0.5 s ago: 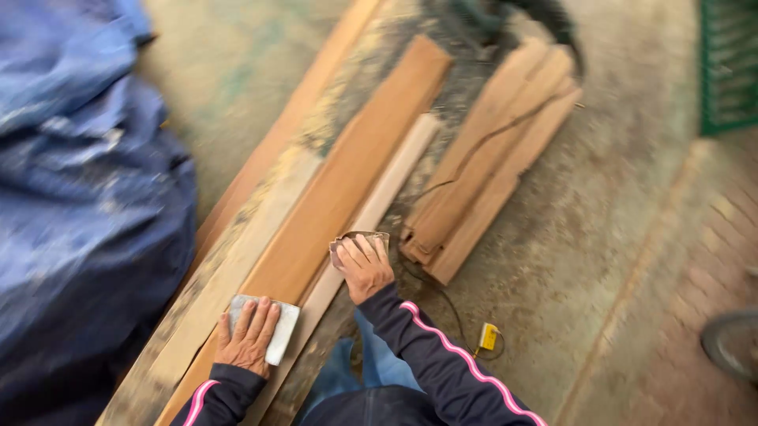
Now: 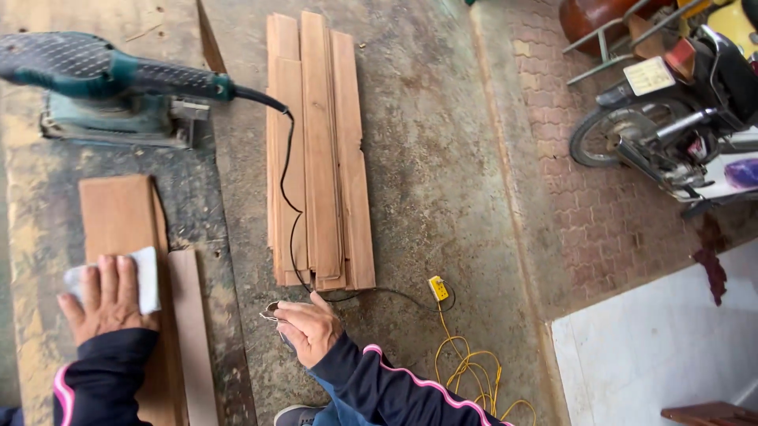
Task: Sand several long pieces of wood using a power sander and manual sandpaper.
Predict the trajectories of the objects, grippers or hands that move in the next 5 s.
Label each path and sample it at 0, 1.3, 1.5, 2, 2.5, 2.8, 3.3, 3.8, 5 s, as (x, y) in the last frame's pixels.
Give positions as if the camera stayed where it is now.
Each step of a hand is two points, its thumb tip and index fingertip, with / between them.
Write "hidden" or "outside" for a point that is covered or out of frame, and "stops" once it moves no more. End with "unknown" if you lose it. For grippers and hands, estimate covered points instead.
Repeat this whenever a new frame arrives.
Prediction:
pale gray sanding pad: (115, 282) outside outside outside outside outside outside outside outside
folded brown sandpaper: (277, 316) outside outside outside outside outside outside outside outside
left hand: (148, 307)/(123, 260) outside outside outside outside outside outside outside outside
right hand: (280, 329)/(280, 315) outside outside outside outside outside outside outside outside

